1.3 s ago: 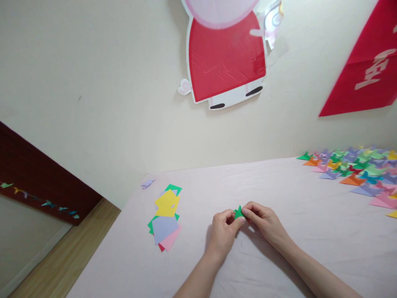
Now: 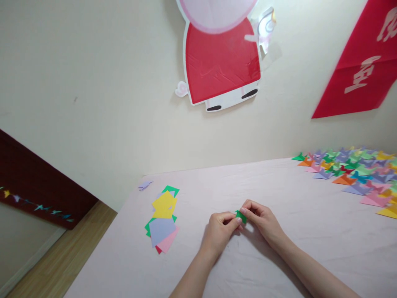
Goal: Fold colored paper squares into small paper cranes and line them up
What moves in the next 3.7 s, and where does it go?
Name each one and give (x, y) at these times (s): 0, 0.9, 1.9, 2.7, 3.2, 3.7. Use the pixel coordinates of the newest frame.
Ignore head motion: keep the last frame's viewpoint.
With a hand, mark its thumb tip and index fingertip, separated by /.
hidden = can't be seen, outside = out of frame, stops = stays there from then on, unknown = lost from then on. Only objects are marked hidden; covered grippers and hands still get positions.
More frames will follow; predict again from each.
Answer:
green paper crane: (241, 216) (236, 208) (257, 209) (331, 180) stops
left hand: (241, 219)/(243, 230) (234, 212)/(240, 214) (237, 215)/(242, 213) (236, 215)/(240, 216) stops
right hand: (240, 208)/(243, 217) (242, 207)/(238, 212) (261, 206)/(261, 212) (332, 179)/(335, 184) (332, 178)/(336, 185) (355, 168)/(354, 163)

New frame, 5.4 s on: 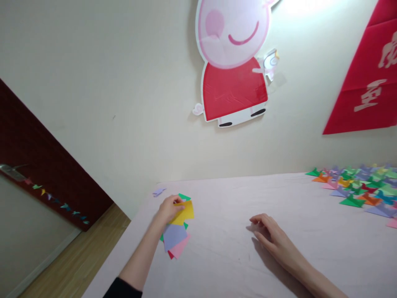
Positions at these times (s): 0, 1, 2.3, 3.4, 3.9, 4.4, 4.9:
yellow paper square: (184, 211) (263, 240) (260, 236) (262, 239) (258, 240) (260, 241) (257, 239)
left hand: (189, 201)/(187, 199) (242, 267)/(253, 240) (279, 281)/(265, 245) (262, 273)/(247, 247) (249, 266)/(242, 228) (261, 283)/(251, 235) (267, 284)/(253, 245)
right hand: (257, 229)/(251, 222) (273, 243)/(274, 253) (266, 230)/(263, 235) (283, 239)/(272, 227) (273, 246)/(263, 236) (266, 231)/(264, 236) (269, 245)/(267, 252)

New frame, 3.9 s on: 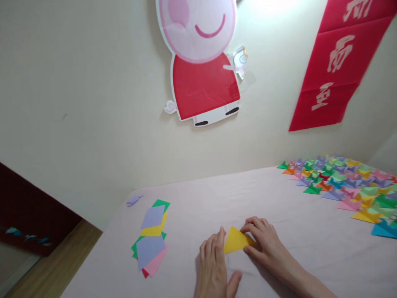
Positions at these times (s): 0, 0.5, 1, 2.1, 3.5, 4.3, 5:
left hand: (229, 269)/(221, 232) (241, 285)/(231, 236) (246, 284)/(233, 246) (245, 272)/(240, 244) (227, 270)/(225, 245) (219, 277)/(216, 247) (243, 287)/(231, 240)
right hand: (251, 245)/(242, 235) (244, 230)/(242, 236) (247, 244)/(245, 253) (245, 237)/(237, 237) (265, 240)/(254, 229) (243, 243)/(233, 229) (251, 243)/(244, 249)

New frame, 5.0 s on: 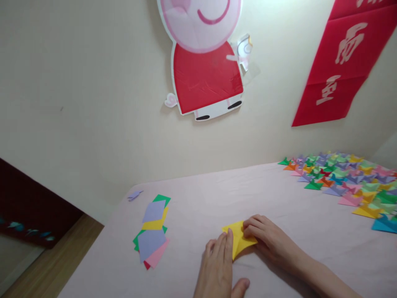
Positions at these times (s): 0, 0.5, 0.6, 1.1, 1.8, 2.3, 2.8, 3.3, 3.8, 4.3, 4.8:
left hand: (242, 278)/(231, 234) (236, 276)/(229, 233) (238, 277)/(234, 235) (251, 286)/(238, 241) (258, 288)/(240, 241) (258, 286)/(240, 242) (258, 286)/(241, 243) (258, 287)/(241, 245) (257, 285)/(241, 243) (242, 275)/(230, 245) (225, 251)/(225, 229)
right hand: (251, 237)/(244, 242) (240, 225)/(243, 232) (239, 225)/(243, 232) (237, 224)/(241, 231) (239, 223)/(240, 228) (240, 224)/(237, 227) (245, 229)/(241, 218) (246, 229)/(240, 219) (241, 232)/(237, 224) (247, 235)/(237, 222) (255, 232)/(245, 228)

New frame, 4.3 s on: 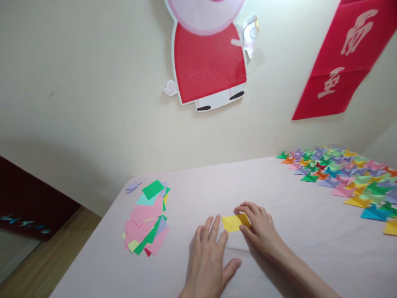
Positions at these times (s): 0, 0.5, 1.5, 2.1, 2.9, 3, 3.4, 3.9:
left hand: (240, 260)/(229, 233) (224, 238)/(224, 219) (227, 229)/(233, 232) (248, 256)/(234, 224) (248, 256)/(235, 224) (247, 255)/(235, 224) (251, 257)/(235, 226) (240, 255)/(227, 231)
right hand: (245, 224)/(235, 212) (253, 221)/(243, 218) (248, 226)/(241, 227) (236, 211)/(240, 218) (236, 210)/(238, 216) (236, 210)/(238, 215) (234, 215)/(231, 213) (246, 218)/(235, 207)

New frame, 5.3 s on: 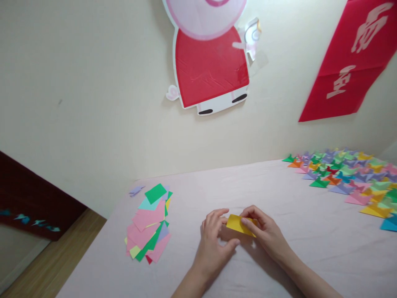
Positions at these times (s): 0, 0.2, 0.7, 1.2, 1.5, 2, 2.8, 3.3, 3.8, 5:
yellow paper square: (240, 225) (234, 224) (228, 222) (231, 229) (230, 231) (225, 227) (231, 217) (238, 220) (234, 221) (230, 223)
left hand: (233, 236)/(232, 226) (226, 221)/(224, 226) (227, 222)/(219, 208) (237, 232)/(231, 217) (235, 228)/(230, 223) (229, 223)/(225, 223) (234, 224)/(234, 232) (226, 225)/(230, 229) (230, 230)/(236, 231) (234, 228)/(231, 229)
right hand: (241, 219)/(242, 223) (242, 219)/(240, 216) (242, 221)/(235, 219) (240, 221)/(237, 225) (235, 224)/(236, 229) (233, 226)/(235, 231) (239, 224)/(240, 233) (241, 223)/(233, 219) (239, 225)/(233, 227) (235, 223)/(236, 226)

